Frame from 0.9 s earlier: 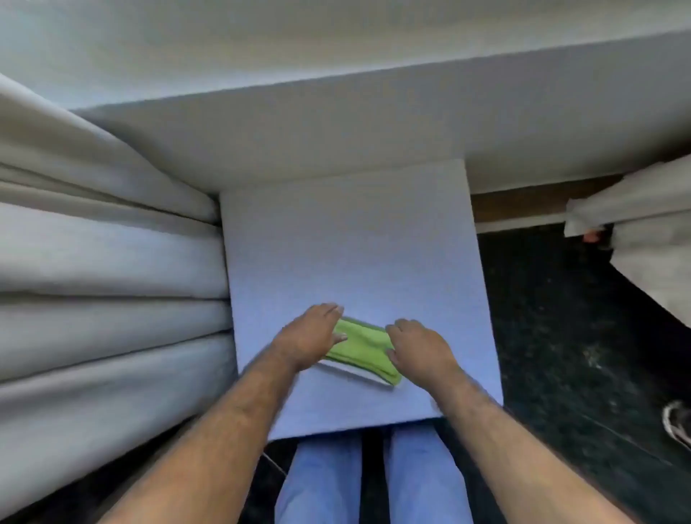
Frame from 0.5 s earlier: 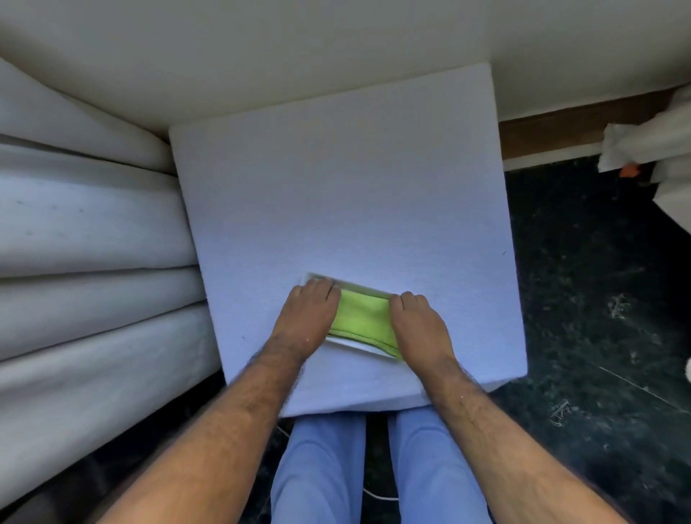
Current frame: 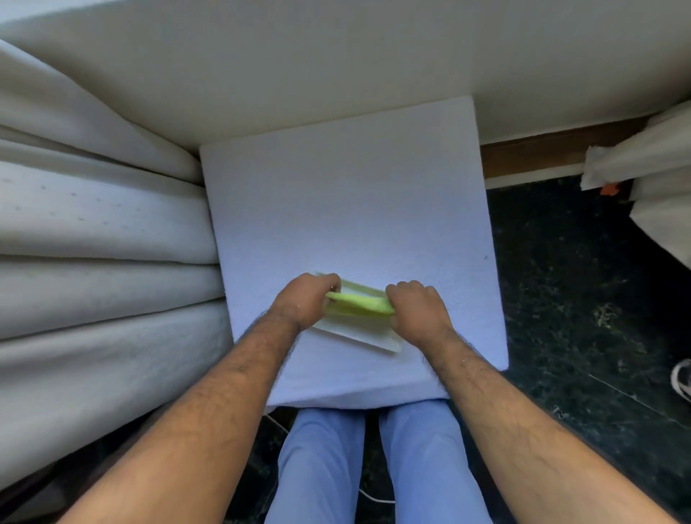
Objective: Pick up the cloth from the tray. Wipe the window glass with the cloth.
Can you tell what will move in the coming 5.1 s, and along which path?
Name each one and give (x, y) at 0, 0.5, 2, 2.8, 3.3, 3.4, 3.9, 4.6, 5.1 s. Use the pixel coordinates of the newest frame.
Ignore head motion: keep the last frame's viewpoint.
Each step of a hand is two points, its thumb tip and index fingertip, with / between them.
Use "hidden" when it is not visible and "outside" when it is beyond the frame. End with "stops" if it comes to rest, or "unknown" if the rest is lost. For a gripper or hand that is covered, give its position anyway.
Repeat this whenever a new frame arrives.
folded green cloth: (360, 303) (353, 139) hidden hidden hidden hidden hidden hidden hidden
left hand: (322, 298)/(334, 295) (274, 139)/(256, 123) unknown
right hand: (405, 313)/(396, 306) (486, 133)/(458, 135) unknown

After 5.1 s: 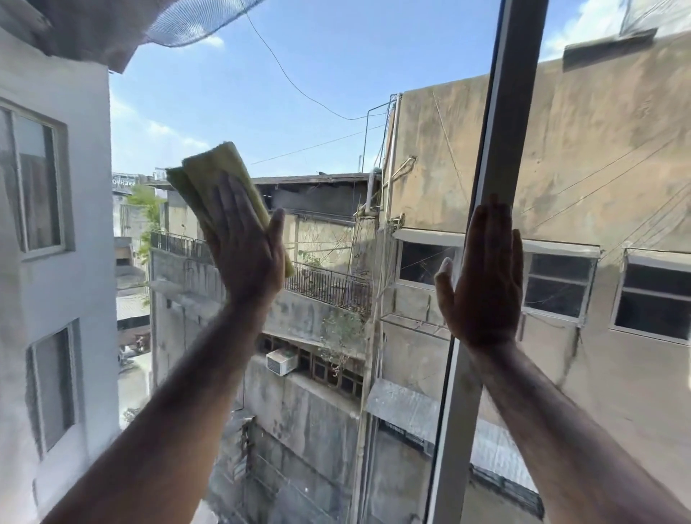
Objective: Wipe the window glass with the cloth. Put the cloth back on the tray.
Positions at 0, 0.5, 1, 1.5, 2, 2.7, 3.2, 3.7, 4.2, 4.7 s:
folded green cloth: (228, 211) (238, 268) (323, 314) (311, 180) (348, 264) (356, 276) (344, 330) outside outside outside
left hand: (278, 208)/(231, 181) (275, 274)/(249, 238) (341, 348)/(352, 308) (360, 192)/(328, 151) (343, 255)/(360, 235) (345, 240)/(339, 213) (302, 303)/(285, 300) outside outside outside
right hand: (454, 261)/(496, 208) (461, 253)/(495, 208) (465, 253)/(495, 207) (469, 251)/(496, 208) (469, 252)/(496, 208) (452, 252)/(495, 208) (392, 339)/(388, 329) outside unknown

